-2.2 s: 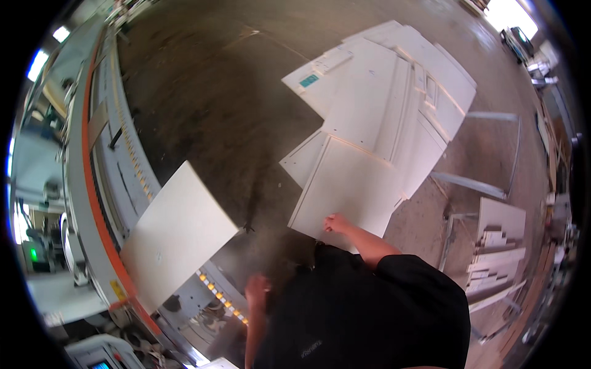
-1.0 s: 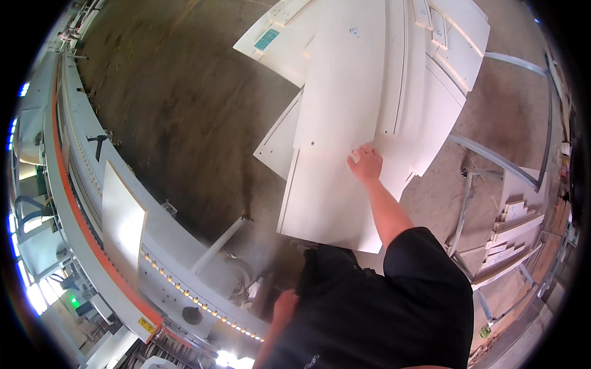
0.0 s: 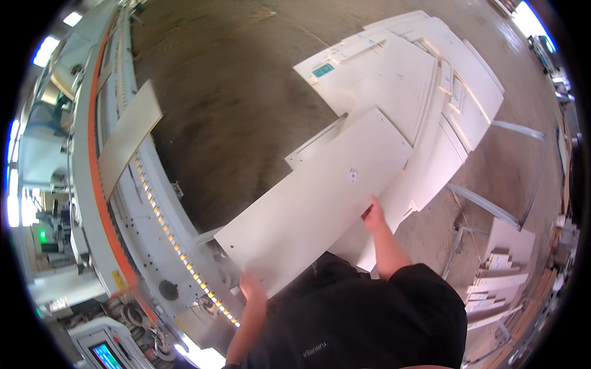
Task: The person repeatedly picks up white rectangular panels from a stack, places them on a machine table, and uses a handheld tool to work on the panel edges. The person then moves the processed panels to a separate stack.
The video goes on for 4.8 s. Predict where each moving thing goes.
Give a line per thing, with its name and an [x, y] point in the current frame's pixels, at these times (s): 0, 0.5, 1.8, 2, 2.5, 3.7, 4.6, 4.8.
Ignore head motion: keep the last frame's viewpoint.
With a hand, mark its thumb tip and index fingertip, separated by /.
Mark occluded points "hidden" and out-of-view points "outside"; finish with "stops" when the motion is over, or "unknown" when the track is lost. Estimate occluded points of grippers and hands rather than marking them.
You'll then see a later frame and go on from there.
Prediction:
long narrow white panel: [319, 198] [251, 275] [231, 273] [198, 309] [191, 300] [119, 101] stops
white grooved panel with label: [397, 90] [397, 90] [397, 90] [397, 90] [397, 90] [397, 90] [387, 112] [387, 120]
left hand: [247, 267]/[255, 266] [200, 311]/[212, 314] [218, 335]/[213, 338] [217, 318]/[213, 325] [209, 311]/[204, 317] [288, 293]/[289, 290] [293, 284]/[290, 280] [291, 283]/[289, 279]
right hand: [369, 197]/[362, 199] [377, 202]/[369, 203] [338, 237]/[344, 226] [320, 254]/[322, 247] [311, 248]/[316, 236] [353, 222]/[356, 225] [385, 189]/[392, 178] [383, 201]/[389, 191]

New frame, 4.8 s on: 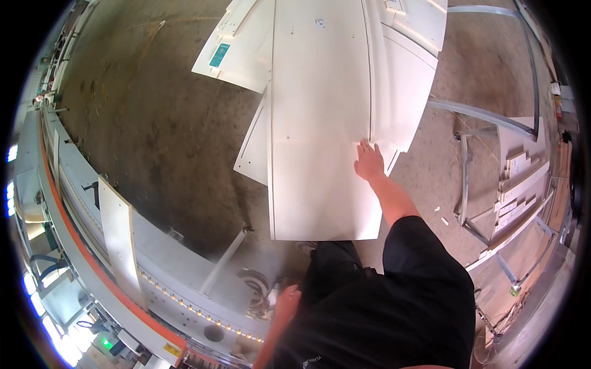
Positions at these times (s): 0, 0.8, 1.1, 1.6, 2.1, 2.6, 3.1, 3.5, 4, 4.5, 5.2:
white grooved panel with label: [321, 65] [331, 99] [332, 108] [290, 197] [269, 280] [255, 335] [265, 290] [270, 285] [265, 299] [261, 310] [252, 333]
metal air blow gun with hose: outside outside outside outside outside outside outside outside outside outside [262, 345]
left hand: [299, 294]/[297, 288] [302, 285]/[301, 280] [300, 239]/[303, 237] [255, 289]/[260, 287] [248, 345]/[258, 341] [257, 362]/[252, 365] outside outside outside outside [266, 350]/[271, 349]
right hand: [358, 161]/[361, 147] [382, 181]/[380, 190] [359, 201]/[354, 209] [359, 184]/[349, 189] [354, 210]/[345, 209] [315, 296]/[309, 293] [345, 256]/[342, 245] [355, 253]/[354, 243] [342, 262]/[343, 253] [337, 265]/[340, 256] [323, 283]/[330, 273]

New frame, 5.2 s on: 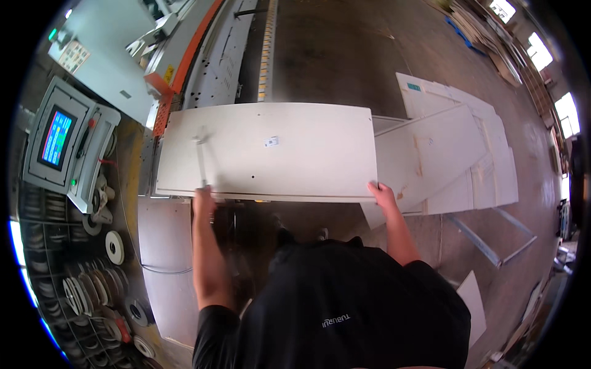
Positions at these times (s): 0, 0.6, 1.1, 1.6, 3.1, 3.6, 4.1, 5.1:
white grooved panel with label: [268, 150] [272, 150] [276, 149] [270, 152] [261, 128] outside stops
metal air blow gun with hose: [205, 183] [180, 268] [251, 261] [210, 228] [214, 172] [242, 187] [297, 225] [347, 230]
left hand: [216, 184]/[214, 192] [192, 270]/[190, 274] [253, 266]/[246, 264] [218, 231]/[219, 237] [223, 168]/[218, 162] [254, 200]/[244, 202] [300, 231]/[286, 231] [350, 239]/[337, 233]
right hand: [373, 185]/[374, 190] [376, 169]/[374, 172] [383, 166]/[383, 170] [381, 170]/[379, 178] [352, 153]/[362, 149] [365, 148]/[368, 148] [372, 265]/[374, 263] [372, 262]/[373, 266]

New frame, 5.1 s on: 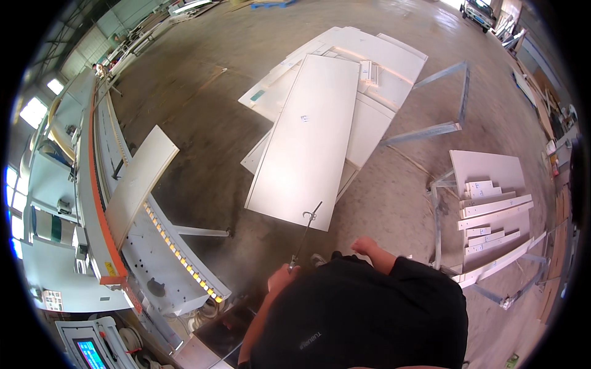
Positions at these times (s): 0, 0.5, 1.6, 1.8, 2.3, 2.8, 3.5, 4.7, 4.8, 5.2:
large white grooved panel: [307, 134] [307, 134] [307, 134] [307, 134] [307, 134] [307, 134] [312, 134] [317, 154] [317, 154] [302, 140]
metal air blow gun with hose: [294, 261] [256, 271] [180, 363] [150, 368] [138, 344] stops
left hand: [299, 267]/[290, 271] [266, 273]/[266, 282] [186, 351]/[183, 350] [152, 359]/[153, 360] [148, 343]/[150, 346] [222, 257]/[220, 251] [255, 214]/[242, 206] [266, 240]/[252, 229] [270, 242]/[257, 229] [296, 269]/[294, 235]
right hand: [353, 249]/[359, 251] [356, 243]/[357, 246] [277, 252]/[286, 255] [285, 260]/[293, 260] [296, 264]/[303, 265] [321, 252]/[325, 254] [331, 219]/[337, 224] [334, 253]/[337, 259] [336, 252]/[338, 258] [309, 239]/[320, 249]

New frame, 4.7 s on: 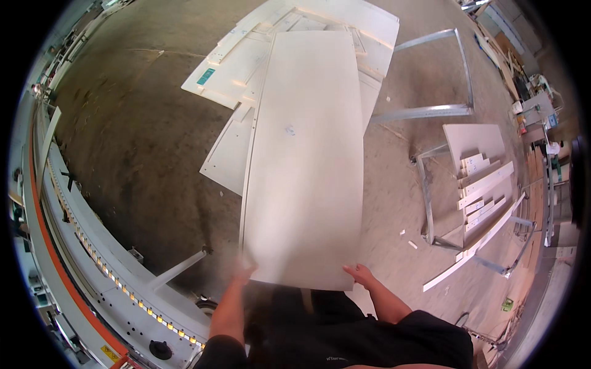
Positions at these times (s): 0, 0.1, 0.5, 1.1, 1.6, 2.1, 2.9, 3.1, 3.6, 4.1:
large white grooved panel: [305, 152] [309, 154] [304, 148] [267, 160] [294, 167] [295, 184] [252, 261] [237, 275] [236, 255] [235, 252]
left hand: [259, 267]/[237, 256] [266, 271]/[244, 256] [322, 312]/[311, 279] [295, 311]/[282, 299] [323, 307]/[314, 298] [308, 317]/[301, 304] [267, 353]/[263, 345] [239, 364]/[237, 357] outside outside
right hand: [345, 266]/[347, 268] [351, 269]/[351, 271] [341, 290]/[354, 294] [334, 229]/[346, 217] [388, 208]/[396, 212] [392, 230]/[400, 231] [309, 316]/[305, 320] [295, 323]/[298, 322] [322, 206]/[323, 209] [326, 167]/[316, 172]

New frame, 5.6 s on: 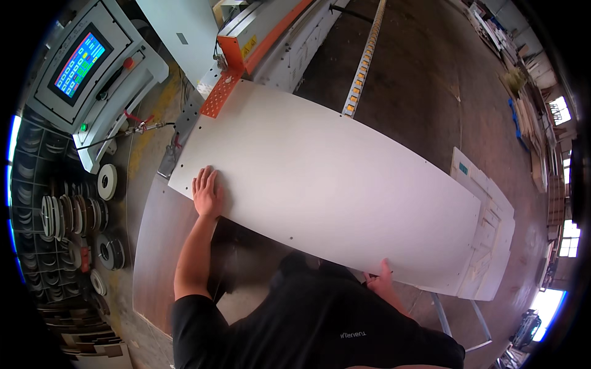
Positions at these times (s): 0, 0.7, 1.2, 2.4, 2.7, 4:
large white grooved panel: [332, 184] [354, 141] [421, 84] [421, 84] [421, 84] hidden
small white panel with holes: hidden hidden hidden [461, 223] [461, 223] [466, 241]
left hand: [218, 187]/[215, 171] [241, 129]/[240, 123] [315, 192]/[315, 184] [384, 267]/[382, 266] [423, 255]/[421, 255] [440, 246]/[437, 243]
right hand: [387, 258]/[376, 259] [397, 219]/[391, 219] [349, 307]/[349, 309] [406, 329]/[402, 329] [434, 309]/[431, 310] [477, 240]/[480, 239]

